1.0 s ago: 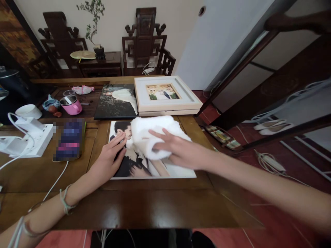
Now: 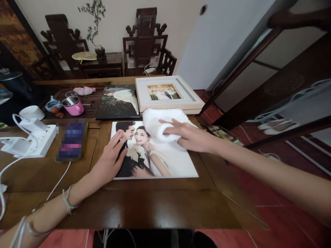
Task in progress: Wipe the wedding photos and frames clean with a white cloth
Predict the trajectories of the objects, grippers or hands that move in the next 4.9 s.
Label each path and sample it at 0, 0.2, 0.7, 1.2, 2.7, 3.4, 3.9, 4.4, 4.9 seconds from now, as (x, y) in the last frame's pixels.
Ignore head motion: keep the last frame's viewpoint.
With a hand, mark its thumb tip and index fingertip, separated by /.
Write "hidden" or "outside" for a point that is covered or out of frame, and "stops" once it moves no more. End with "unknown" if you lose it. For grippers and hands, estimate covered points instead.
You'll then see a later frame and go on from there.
white fluffy cloth: (167, 125) (167, 127) (180, 165) (178, 133) (178, 163) (169, 160) (158, 134) (163, 175) (147, 126)
right hand: (182, 141)/(161, 140) (185, 143)/(163, 142) (207, 190)/(181, 195) (198, 154)/(176, 150) (197, 187)/(174, 190) (185, 186)/(162, 187) (161, 153)/(145, 149) (170, 200)/(150, 201) (152, 143)/(136, 138)

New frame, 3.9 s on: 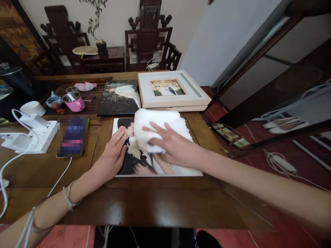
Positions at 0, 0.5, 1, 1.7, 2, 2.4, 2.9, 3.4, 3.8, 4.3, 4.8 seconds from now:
white fluffy cloth: (161, 132) (166, 173) (150, 122) (165, 179) (150, 129) (153, 134) (163, 149) (151, 177) (164, 137) (133, 121) (179, 135)
left hand: (126, 147)/(131, 132) (126, 146)/(132, 131) (127, 147)/(132, 131) (125, 147)/(131, 131) (125, 146)/(131, 132) (125, 147)/(131, 132) (126, 147)/(130, 133) (119, 139)/(126, 127) (128, 148)/(134, 136) (129, 147)/(136, 138) (127, 147)/(133, 135)
right hand: (164, 151)/(147, 146) (173, 199)/(152, 200) (155, 140)/(138, 135) (170, 207)/(149, 207) (156, 148)/(135, 144) (158, 155)/(136, 147) (174, 174)/(146, 167) (155, 202)/(138, 206) (174, 153)/(152, 150) (137, 133)/(124, 135) (197, 155)/(172, 150)

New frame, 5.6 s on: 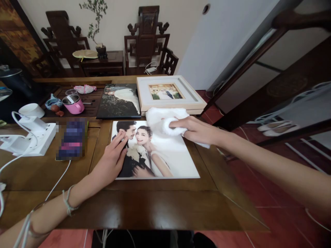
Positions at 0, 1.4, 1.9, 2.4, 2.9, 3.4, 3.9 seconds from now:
white fluffy cloth: (169, 123) (181, 160) (171, 138) (176, 155) (168, 140) (170, 160) (157, 145)
right hand: (186, 132)/(168, 134) (201, 186)/(179, 188) (189, 156)/(169, 154) (192, 178)/(171, 180) (186, 158)/(163, 157) (185, 178)/(160, 177) (171, 164)/(149, 163)

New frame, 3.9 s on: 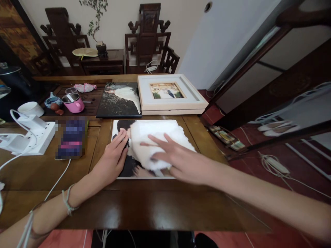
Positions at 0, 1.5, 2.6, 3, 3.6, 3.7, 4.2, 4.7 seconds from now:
white fluffy cloth: (159, 144) (153, 136) (156, 182) (159, 135) (160, 127) (169, 126) (182, 171) (170, 124)
left hand: (127, 149)/(132, 134) (124, 147)/(130, 133) (123, 144)/(126, 129) (129, 149)/(134, 138) (128, 149)/(133, 139) (128, 149)/(133, 139) (130, 150)/(132, 134) (130, 151)/(132, 135)
right hand: (173, 164)/(150, 163) (159, 156)/(137, 149) (170, 212)/(150, 215) (166, 151)/(143, 146) (168, 138)/(150, 137) (183, 139)/(163, 136) (210, 196)/(191, 208) (189, 139)/(170, 139)

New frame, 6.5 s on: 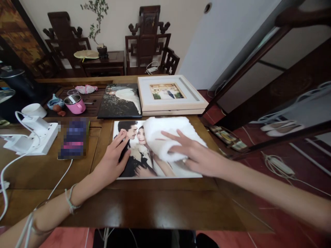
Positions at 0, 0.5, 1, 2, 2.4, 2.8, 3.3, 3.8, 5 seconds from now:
white fluffy cloth: (172, 139) (175, 159) (157, 131) (149, 124) (161, 164) (161, 139) (151, 175) (155, 130) (182, 165)
left hand: (130, 151)/(133, 136) (128, 149)/(132, 134) (128, 149)/(133, 134) (126, 149)/(132, 134) (125, 149)/(131, 134) (126, 150)/(131, 135) (120, 142)/(124, 128) (130, 150)/(136, 139) (132, 153)/(133, 135)
right hand: (188, 159)/(167, 158) (187, 189)/(163, 183) (161, 148)/(144, 144) (151, 141)/(134, 135) (164, 196)/(142, 186) (165, 163)/(143, 154) (161, 203)/(140, 203) (157, 142)/(138, 136) (210, 195)/(181, 197)

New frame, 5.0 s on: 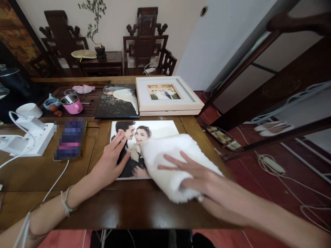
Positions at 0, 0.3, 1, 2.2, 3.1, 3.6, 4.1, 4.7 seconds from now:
white fluffy cloth: (178, 165) (171, 125) (177, 154) (162, 126) (155, 137) (163, 178) (149, 130) (165, 188)
right hand: (205, 194)/(178, 197) (188, 143)/(167, 141) (200, 178)/(179, 180) (171, 138)/(153, 138) (162, 153)/(144, 151) (179, 211)/(150, 207) (154, 145)/(138, 146) (180, 226)/(155, 223)

